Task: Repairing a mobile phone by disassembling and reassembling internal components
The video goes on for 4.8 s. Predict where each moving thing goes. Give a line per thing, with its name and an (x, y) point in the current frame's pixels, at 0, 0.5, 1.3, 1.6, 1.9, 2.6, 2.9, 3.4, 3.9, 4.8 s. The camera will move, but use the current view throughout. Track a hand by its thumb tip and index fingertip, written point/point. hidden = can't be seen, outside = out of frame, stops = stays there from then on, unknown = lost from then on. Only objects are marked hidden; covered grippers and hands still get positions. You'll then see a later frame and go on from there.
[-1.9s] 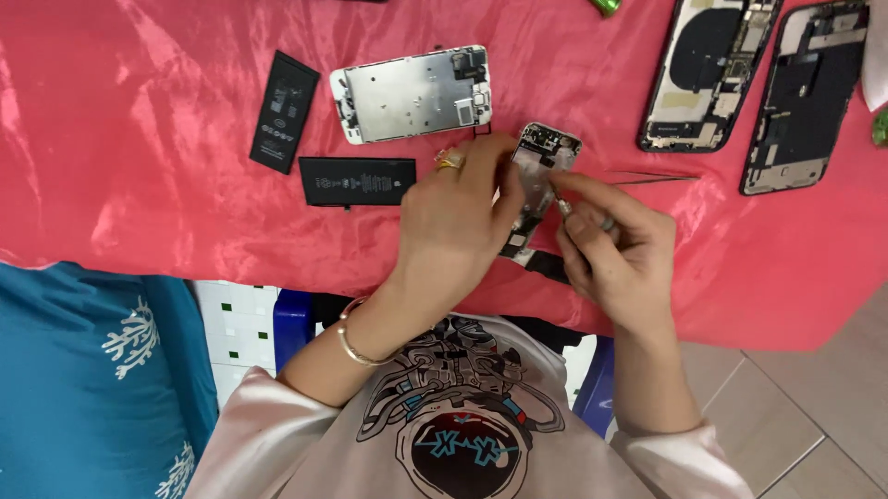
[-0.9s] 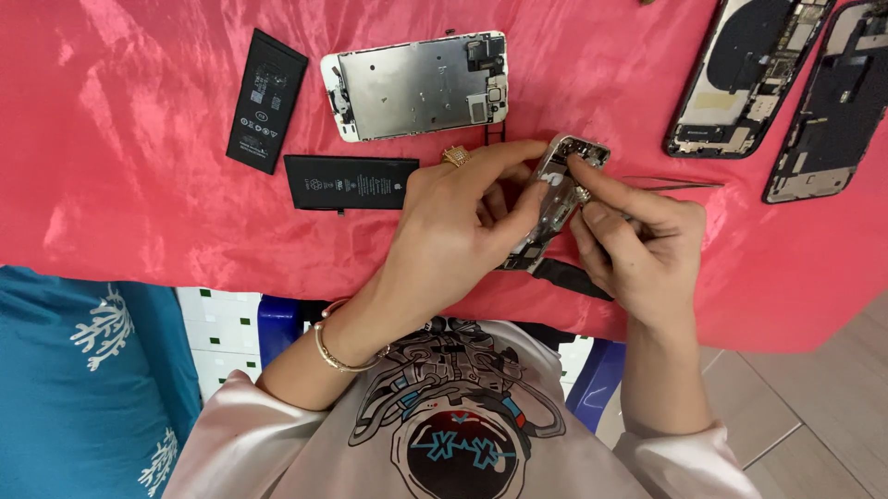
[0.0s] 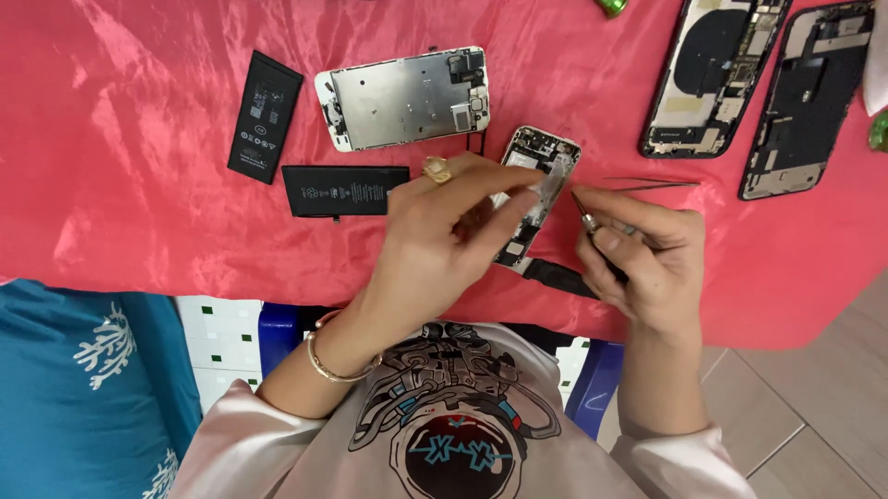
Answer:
black precision screwdriver: (605, 249) (596, 262) (751, 243) (750, 228) (741, 227) (744, 237) (743, 238) (755, 236) stops
left hand: (528, 196)/(536, 178) (550, 218)/(558, 209) (471, 233)/(486, 228) (474, 247)/(485, 245) (473, 243)/(481, 240) (478, 236)/(481, 234) (477, 233)/(479, 234) stops
right hand: (597, 232)/(582, 190) (580, 248)/(566, 211) (726, 229)/(759, 198) (732, 218)/(762, 191) (723, 214)/(758, 193) (725, 227)/(766, 225) (729, 230)/(772, 219) (754, 230)/(775, 220) (741, 223)/(777, 217) (742, 224)/(765, 221)

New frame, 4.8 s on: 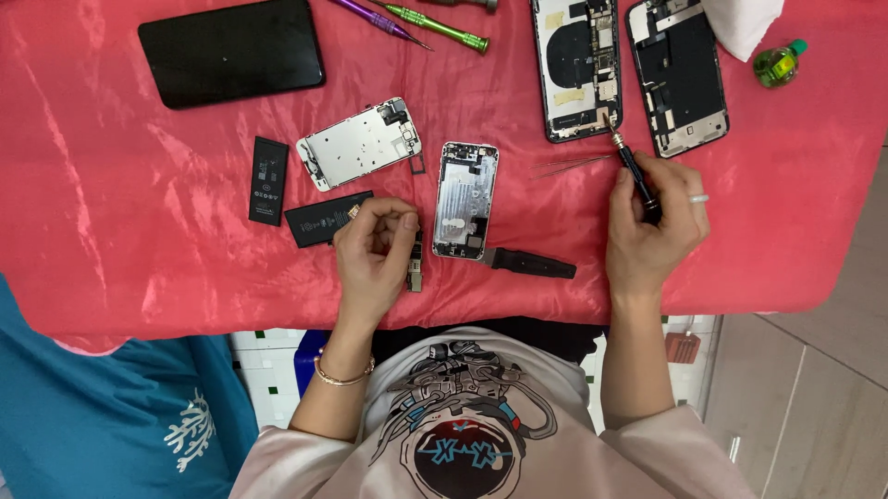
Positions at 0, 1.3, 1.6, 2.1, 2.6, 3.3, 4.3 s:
black precision screwdriver: (634, 173) (507, 282) (509, 288) (512, 289) (513, 292) (514, 304) (524, 318)
left hand: (407, 215)/(410, 215) (427, 249)/(442, 247) (430, 254)/(444, 254) (434, 255)/(448, 256) (436, 263)/(450, 259) (445, 278)/(444, 274) (451, 299)/(453, 291)
right hand: (623, 168)/(633, 158) (488, 282)/(504, 273) (491, 285)/(508, 278) (496, 286)/(512, 280) (495, 287)/(511, 282) (499, 294)/(511, 289) (506, 310)/(523, 302)

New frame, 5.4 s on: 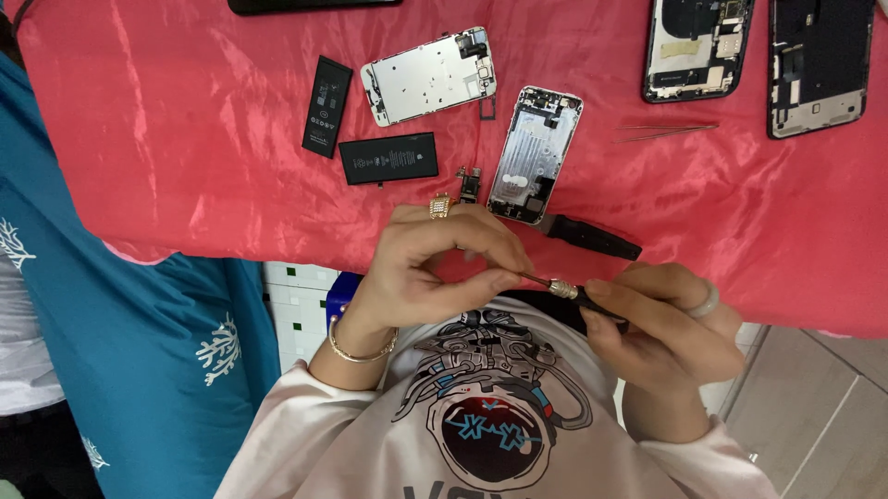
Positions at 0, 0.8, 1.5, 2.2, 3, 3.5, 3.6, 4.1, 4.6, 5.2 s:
black precision screwdriver: (594, 302) (595, 307) (594, 309) (590, 303) (617, 162) (594, 108) (591, 106) (584, 105) (580, 101) (559, 100)
left hand: (524, 280)/(519, 271) (517, 282)/(522, 271) (515, 288)/(519, 278) (518, 289)/(517, 277) (503, 164)/(496, 133) (516, 143)/(511, 111) stops
right hand: (584, 301)/(603, 289) (583, 299)/(604, 289) (583, 310)/(595, 285) (586, 307)/(591, 277) (601, 155)/(605, 145) (576, 104)/(580, 96) (573, 103)/(579, 94) (569, 98)/(573, 95) (565, 97)/(566, 92) (548, 95)/(566, 93)

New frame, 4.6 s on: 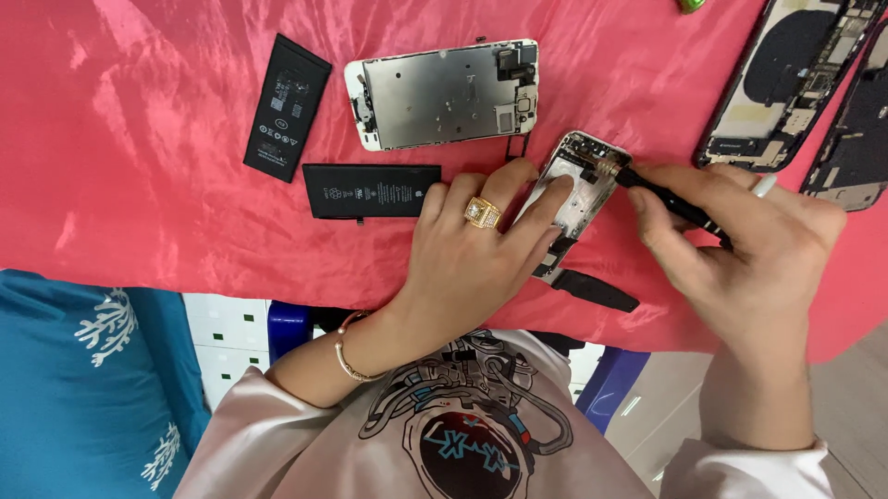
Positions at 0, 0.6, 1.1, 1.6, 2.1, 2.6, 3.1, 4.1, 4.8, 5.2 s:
black precision screwdriver: (660, 195) (637, 190) (596, 172) (590, 173) (584, 165) (593, 171) (593, 177) (606, 175) (656, 202) (679, 241)
left hand: (555, 217)/(563, 182) (552, 216)/(562, 186) (545, 220)/(545, 195) (541, 218)/(542, 195) (535, 220)/(538, 195) (533, 222)/(538, 196) (529, 219)/(539, 195) (530, 221)/(535, 199) (543, 225)/(547, 195) (551, 239)/(540, 215)
right hand: (640, 182)/(643, 177) (623, 178)/(648, 183) (595, 170)/(667, 194) (587, 177)/(640, 168) (586, 169)/(647, 180) (581, 170)/(643, 175) (594, 178)/(619, 171) (593, 178)/(630, 174) (621, 192)/(635, 183) (641, 231)/(651, 224)

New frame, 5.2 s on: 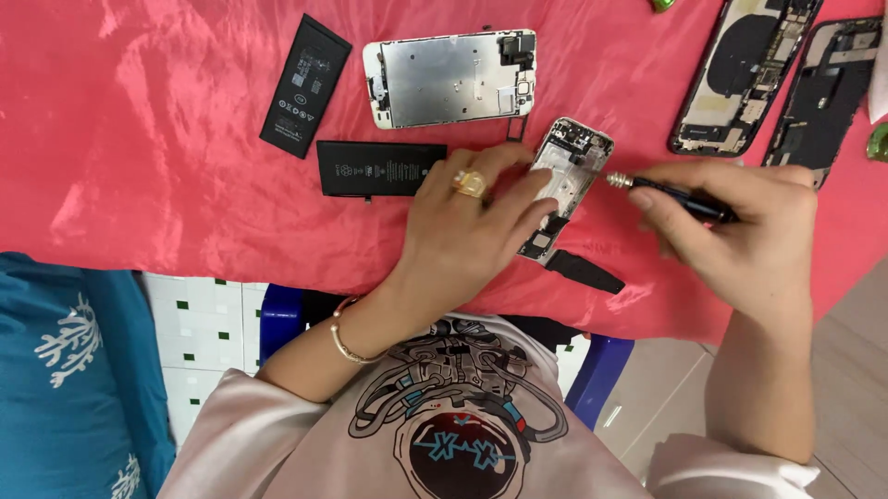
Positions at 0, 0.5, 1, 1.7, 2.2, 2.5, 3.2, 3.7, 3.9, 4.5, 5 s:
black precision screwdriver: (666, 194) (662, 224) (659, 204) (774, 227) (776, 216) (777, 210) (781, 195) (778, 206) (776, 206) (779, 202) (775, 239)
left hand: (555, 195)/(546, 172) (567, 224)/(571, 190) (496, 168)/(509, 154) (444, 76)/(457, 44) (426, 56)/(439, 40) (401, 48)/(407, 41) (424, 103)/(418, 86) (446, 94)/(457, 79) (428, 82)/(491, 59) (434, 71)/(502, 57) (465, 77)/(467, 46)
right hand: (632, 188)/(641, 182) (631, 222)/(628, 209) (632, 206)/(634, 192) (769, 226)/(764, 210) (768, 227)/(753, 275) (762, 215)/(752, 243) (769, 201)/(792, 173) (764, 213)/(786, 188) (764, 212)/(788, 187) (767, 215)/(789, 208) (770, 213)/(774, 214)

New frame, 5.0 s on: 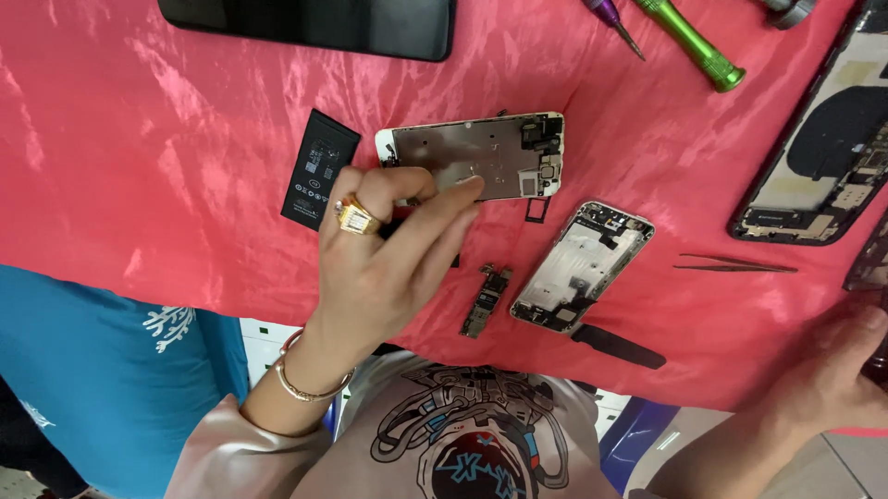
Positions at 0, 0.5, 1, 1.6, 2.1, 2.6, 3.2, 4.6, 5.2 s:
black precision screwdriver: (880, 347) outside outside outside outside (857, 322) (838, 311) (824, 318) (829, 315)
left hand: (471, 202)/(470, 179) (450, 216)/(452, 208) (531, 250)/(542, 241) (576, 246)/(602, 229) (597, 264)/(618, 231) (585, 266)/(611, 234) (553, 253)/(601, 229) (448, 234)/(443, 224) (452, 195)/(437, 177)
right hand: (878, 313)/(885, 313) (882, 319)/(867, 336) outside outside outside (850, 312)/(873, 297) (828, 308)/(861, 290) (815, 307)/(842, 296) (819, 310)/(840, 298)

